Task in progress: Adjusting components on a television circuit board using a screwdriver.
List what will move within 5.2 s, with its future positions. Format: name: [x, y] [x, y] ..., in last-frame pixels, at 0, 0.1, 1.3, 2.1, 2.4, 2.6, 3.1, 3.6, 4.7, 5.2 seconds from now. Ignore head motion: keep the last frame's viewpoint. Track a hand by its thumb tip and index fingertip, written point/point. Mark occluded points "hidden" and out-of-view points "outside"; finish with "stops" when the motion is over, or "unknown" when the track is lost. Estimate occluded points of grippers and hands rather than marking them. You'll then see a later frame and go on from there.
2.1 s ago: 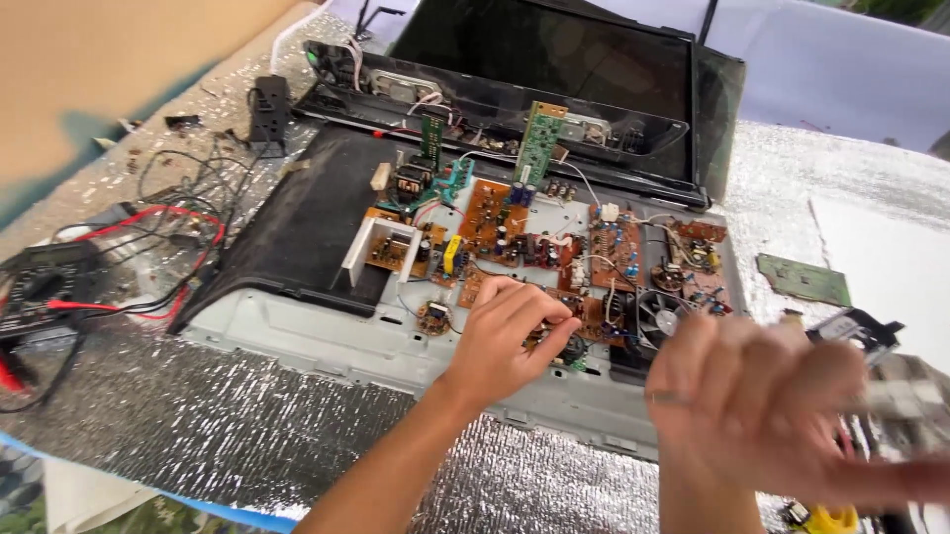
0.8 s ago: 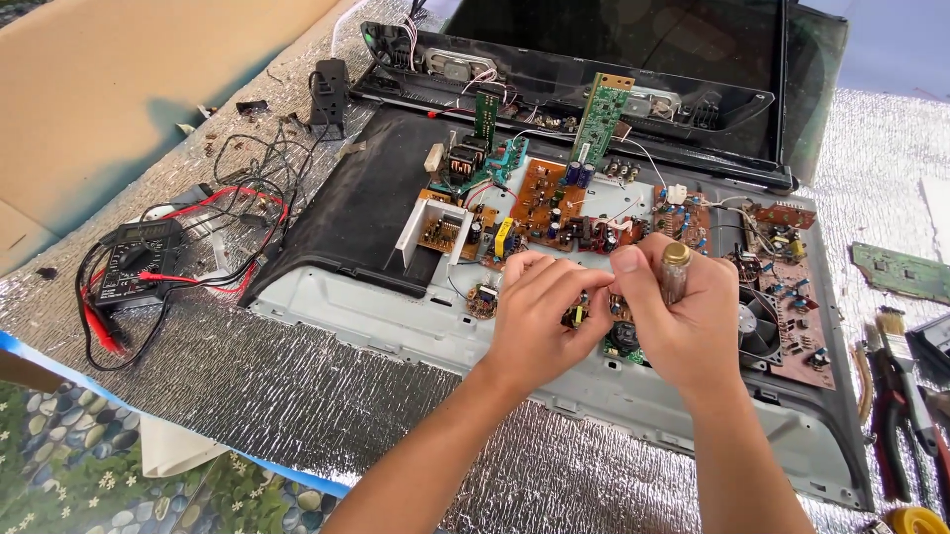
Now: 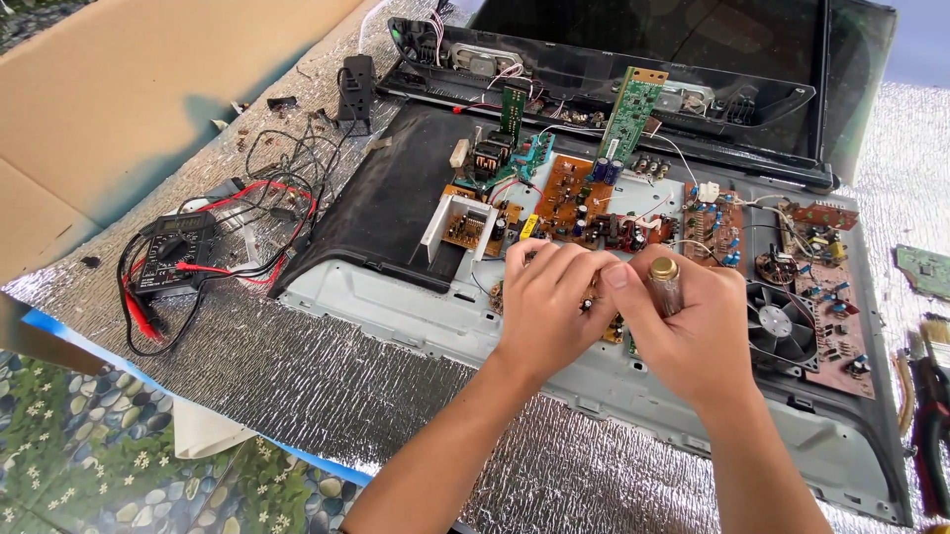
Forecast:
clear-handled tester screwdriver with brass cap: [665, 294] [681, 291] [836, 277] [853, 270] [860, 271] [859, 271] [791, 267] [744, 268] [679, 290] [852, 276]
left hand: [608, 270]/[613, 265] [604, 268]/[614, 264] [633, 290]/[647, 298] [609, 265]/[620, 277] [594, 261]/[595, 313] [581, 246]/[521, 191] [630, 279]/[654, 270] [643, 301]/[656, 292] [636, 301]/[622, 294] [635, 280]/[648, 267]
right hand: [622, 263]/[630, 312] [637, 258]/[645, 308] [806, 224]/[750, 279] [848, 211]/[774, 272] [868, 208]/[784, 270] [864, 208]/[782, 269] [755, 224]/[710, 279] [692, 241]/[673, 295] [629, 272]/[685, 319] [807, 220]/[752, 273]

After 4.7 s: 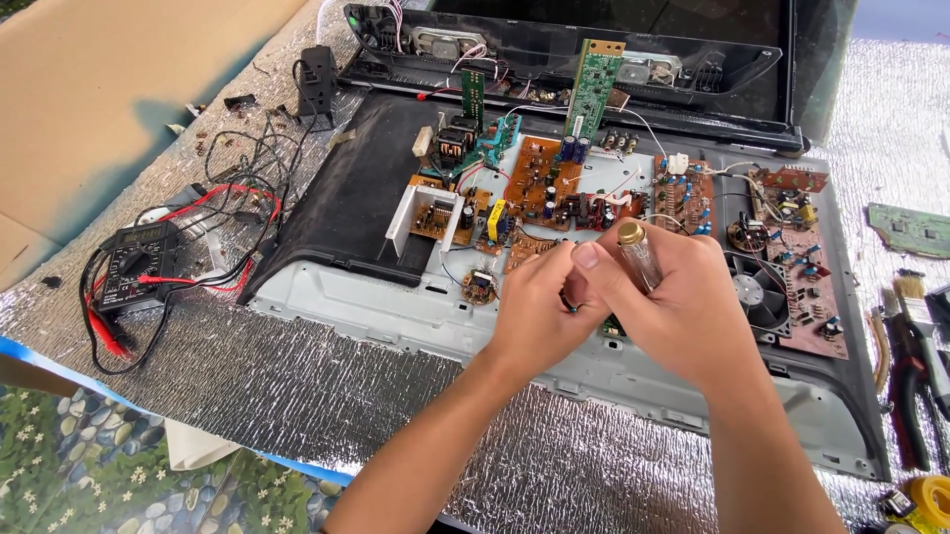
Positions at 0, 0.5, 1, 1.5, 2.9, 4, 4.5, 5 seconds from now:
clear-handled tester screwdriver with brass cap: [641, 267] [806, 242] [820, 239] [826, 233] [813, 235] hidden hidden hidden
left hand: [604, 281]/[589, 276] [599, 260]/[612, 246] [590, 267]/[603, 274] [601, 265]/[618, 257] [580, 275]/[578, 295] [582, 250]/[539, 181] [552, 241]/[543, 190] [543, 231]/[563, 227]
right hand: [592, 252]/[649, 297] [758, 187]/[710, 245] [775, 181]/[720, 241] [783, 178]/[727, 236] [772, 177]/[721, 242] unknown

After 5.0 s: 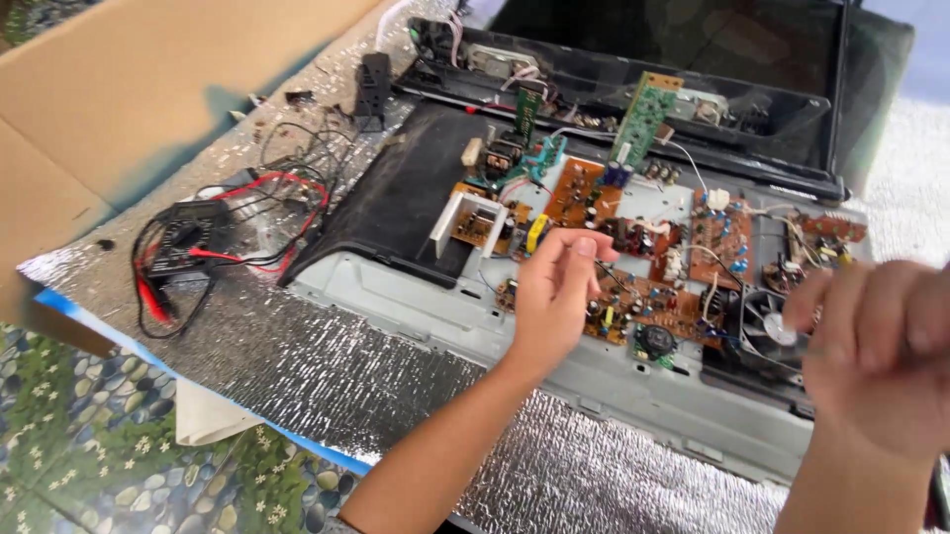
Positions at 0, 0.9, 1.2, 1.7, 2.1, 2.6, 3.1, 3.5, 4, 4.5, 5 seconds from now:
clear-handled tester screwdriver with brass cap: hidden [700, 254] [688, 261] [690, 253] [687, 253] [685, 253] [682, 253] [684, 253] [689, 250] [685, 253] [675, 244]
left hand: [592, 246]/[611, 244] [580, 248]/[604, 288] [582, 249]/[606, 290] [584, 251]/[609, 290] stops
right hand: [946, 318]/[912, 346] [675, 255]/[685, 270] [667, 262]/[699, 310] [678, 251]/[684, 259] [672, 254]/[677, 261] [670, 256]/[673, 266] [669, 256]/[678, 270] [674, 255]/[680, 268] [674, 252]/[678, 259] [673, 253]/[675, 262] [677, 242]/[680, 211]

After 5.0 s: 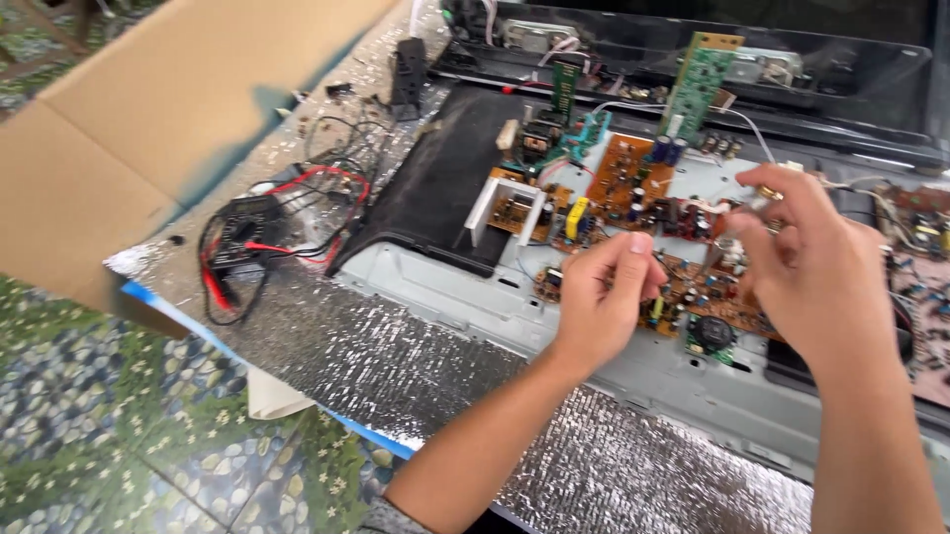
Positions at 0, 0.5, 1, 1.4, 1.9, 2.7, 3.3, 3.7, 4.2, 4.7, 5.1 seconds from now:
clear-handled tester screwdriver with brass cap: [735, 227] [737, 235] [740, 236] [742, 240] [738, 242] [737, 240] [737, 239] [735, 247] [738, 244] [733, 246] [725, 249]
right hand: [737, 225]/[741, 190] [759, 208]/[752, 186] [759, 210]/[757, 191] [768, 207]/[756, 191] [761, 209]/[757, 199] [762, 207]/[756, 199] [765, 207]/[756, 198] [746, 218]/[765, 213] [754, 215]/[776, 210] [750, 219]/[760, 210] [731, 228]/[733, 214]

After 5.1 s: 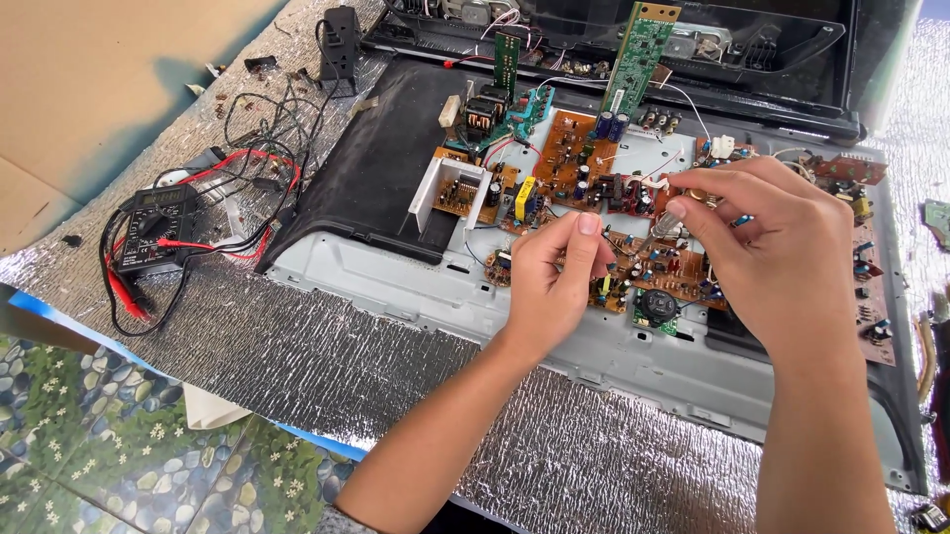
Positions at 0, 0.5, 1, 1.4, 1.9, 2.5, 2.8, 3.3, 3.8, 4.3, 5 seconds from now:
right hand: [673, 201]/[674, 187] [663, 198]/[683, 192] [676, 191]/[663, 174] [696, 180]/[676, 152] [679, 191]/[697, 178] [670, 192]/[703, 183] [668, 190]/[709, 186] [689, 184]/[712, 177] [684, 186]/[695, 174] [664, 194]/[703, 194] [656, 201]/[680, 194]

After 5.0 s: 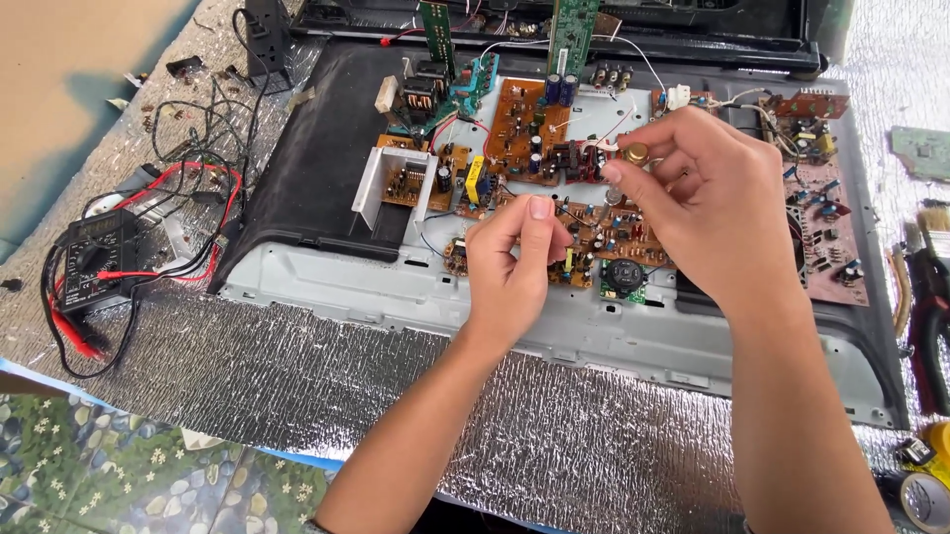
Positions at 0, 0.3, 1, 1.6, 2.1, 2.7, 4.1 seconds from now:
clear-handled tester screwdriver with brass cap: [616, 191] [620, 179] [618, 189] [684, 156] [673, 162] [677, 164] [683, 162]
right hand: [607, 166]/[631, 155] [625, 159]/[621, 137] [607, 167]/[640, 164] [692, 121]/[708, 109] [674, 131]/[689, 122] [678, 131]/[697, 124] [683, 128]/[706, 125]

